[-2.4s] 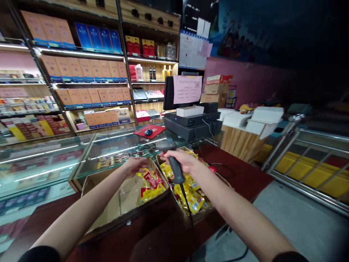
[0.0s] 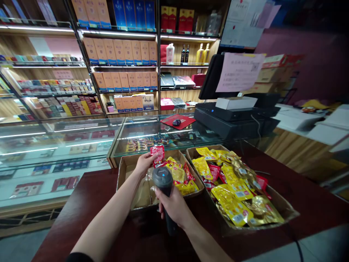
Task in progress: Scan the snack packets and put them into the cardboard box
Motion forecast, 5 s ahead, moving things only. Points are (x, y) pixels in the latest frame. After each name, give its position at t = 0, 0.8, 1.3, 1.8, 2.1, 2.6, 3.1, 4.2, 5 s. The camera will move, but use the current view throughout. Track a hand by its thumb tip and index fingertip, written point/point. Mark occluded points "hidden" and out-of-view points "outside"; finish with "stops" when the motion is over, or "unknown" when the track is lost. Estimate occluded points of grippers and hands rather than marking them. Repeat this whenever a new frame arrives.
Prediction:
gray handheld barcode scanner: (164, 186) (167, 186) (196, 168) (209, 156) (216, 149) (187, 163) (179, 161) (180, 176) (168, 198)
red snack packet: (158, 154) (158, 156) (175, 162) (197, 151) (191, 153) stops
yellow snack packet: hidden hidden hidden hidden hidden (176, 167) (171, 167) (160, 165) (157, 159)
left hand: (159, 154)/(158, 154) (157, 154)/(158, 152) (177, 161)/(178, 157) (204, 145)/(198, 141) (198, 144)/(194, 140) (171, 159)/(169, 158) (168, 163)/(169, 165) (160, 167)/(159, 164) (156, 162)/(156, 160)
right hand: (155, 188)/(158, 191) (158, 189)/(160, 193) (188, 162)/(187, 160) unknown

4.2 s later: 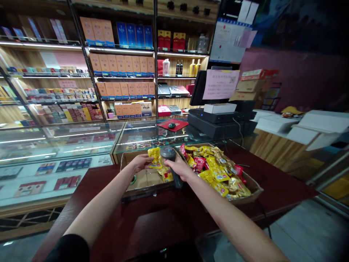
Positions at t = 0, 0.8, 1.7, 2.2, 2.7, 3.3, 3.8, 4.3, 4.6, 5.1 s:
gray handheld barcode scanner: (171, 162) (161, 179) (157, 176) (165, 170) (205, 150) (198, 151) (171, 163) (170, 155) (166, 154) (165, 159)
yellow snack packet: (155, 157) (153, 152) (150, 152) (153, 152) (189, 147) hidden hidden hidden hidden hidden
pale gold snack packet: hidden hidden hidden hidden hidden (168, 169) (164, 170) (158, 161) (155, 159) (151, 160)
left hand: (155, 158)/(155, 157) (152, 153)/(153, 153) (150, 153)/(151, 152) (152, 155)/(153, 154) (190, 148)/(186, 147) (180, 151)/(178, 151) (163, 169)/(160, 172) (156, 155)/(152, 156) (153, 151)/(151, 153) (153, 150)/(153, 153)
right hand: (164, 163)/(163, 161) (154, 181)/(156, 184) (151, 177)/(152, 180) (158, 171)/(157, 170) (197, 147)/(197, 147) (189, 147)/(191, 148) (165, 162)/(167, 162) (163, 151)/(165, 150) (159, 147)/(161, 148) (159, 152)/(158, 151)

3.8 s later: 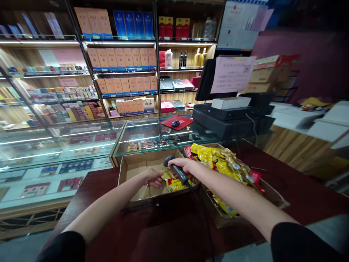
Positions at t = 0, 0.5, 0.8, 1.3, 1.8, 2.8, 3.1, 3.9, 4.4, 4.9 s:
gray handheld barcode scanner: (176, 168) (174, 160) (169, 159) (168, 165) (176, 167) (161, 185) (161, 183) (162, 182) (198, 161) (259, 163)
pale gold snack packet: (167, 176) (160, 166) (157, 166) (152, 167) (157, 159) (158, 159) (158, 159) (157, 159) (177, 160) (231, 157)
left hand: (167, 174)/(163, 178) (158, 158)/(154, 160) (155, 155)/(152, 157) (154, 154)/(154, 157) (154, 157)/(154, 156) (154, 157)/(155, 155) (154, 157)/(155, 155) (154, 157)/(153, 157) (172, 155)/(171, 155) (225, 152)/(222, 152)
right hand: (168, 167)/(171, 167) (166, 154)/(168, 154) (161, 152)/(164, 152) (161, 157)/(160, 156) (171, 159)/(170, 156) (152, 185)/(156, 190) (152, 184)/(156, 189) (153, 184)/(156, 188) (191, 158)/(189, 154) (247, 158)/(245, 156)

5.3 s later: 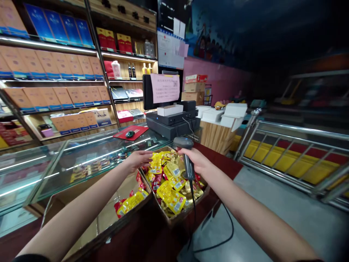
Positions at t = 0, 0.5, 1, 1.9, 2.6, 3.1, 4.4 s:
gray handheld barcode scanner: (187, 154) (138, 180) (130, 186) (128, 185) (111, 202) (106, 210) (137, 175)
yellow snack packet: hidden (132, 202) (128, 204) (112, 188) (97, 176) (97, 175) (121, 172)
left hand: (154, 156)/(153, 154) (126, 197)/(127, 195) (128, 209)/(128, 202) (112, 190)/(115, 188) (99, 176)/(103, 174) (98, 177)/(103, 174) (123, 173)/(126, 170)
right hand: (178, 153)/(177, 149) (129, 177)/(129, 176) (119, 188)/(121, 185) (119, 185)/(119, 181) (99, 205)/(105, 204) (94, 217)/(100, 217) (127, 175)/(127, 173)

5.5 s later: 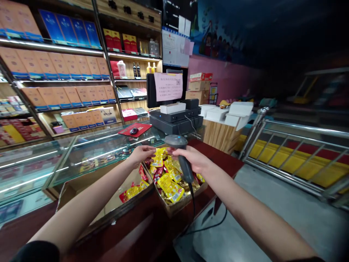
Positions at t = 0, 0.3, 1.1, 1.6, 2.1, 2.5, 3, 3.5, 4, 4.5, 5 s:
gray handheld barcode scanner: (181, 153) (147, 169) (134, 176) (131, 175) (123, 180) (114, 199) (114, 200) (115, 199) (130, 176) (161, 152) (174, 145)
yellow snack packet: (135, 191) (135, 191) (124, 187) (120, 180) (111, 171) (110, 171) (111, 171) (114, 171) (116, 171) (149, 152) (161, 153)
left hand: (158, 150)/(156, 150) (134, 167)/(134, 167) (125, 183)/(126, 180) (116, 170)/(120, 172) (111, 170)/(112, 168) stops
right hand: (173, 152)/(170, 149) (139, 171)/(137, 167) (127, 180)/(126, 178) (125, 173)/(121, 175) (113, 181)/(115, 180) (104, 202)/(109, 207) (103, 204)/(110, 207) (105, 203)/(111, 205) (120, 176)/(121, 174) (152, 150)/(153, 150) (166, 144)/(166, 143)

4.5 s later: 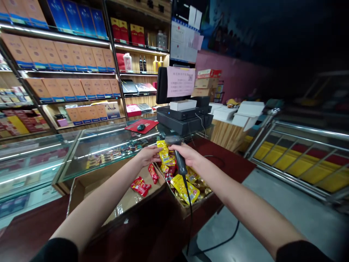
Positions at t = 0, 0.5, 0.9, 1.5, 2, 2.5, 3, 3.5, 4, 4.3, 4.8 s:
gray handheld barcode scanner: (177, 151) (191, 145) (161, 161) (145, 178) (140, 175) (139, 175) (129, 193) (124, 202) (124, 202) (124, 202) (146, 173)
yellow snack packet: (164, 151) (177, 153) hidden hidden hidden hidden hidden hidden hidden hidden hidden
red snack packet: (141, 186) (141, 186) (141, 186) (139, 188) (126, 184) (123, 179) (120, 171) (119, 168) (118, 168) (117, 168) (131, 165)
left hand: (164, 148)/(164, 148) (174, 142)/(172, 140) (151, 154)/(149, 153) (136, 186)/(135, 186) (128, 185)/(131, 180) (123, 180)/(126, 174) (120, 173)/(121, 170) (118, 170)/(119, 167) (116, 169)/(119, 166) (116, 169)/(119, 165) (130, 167)/(131, 164)
right hand: (168, 149)/(168, 149) (182, 143)/(183, 143) (152, 159)/(154, 159) (138, 179)/(139, 179) (130, 176)/(130, 175) (130, 174)/(130, 170) (117, 195)/(123, 193) (112, 205)/(117, 206) (112, 205)/(118, 212) (112, 206)/(117, 212) (139, 172)/(138, 168)

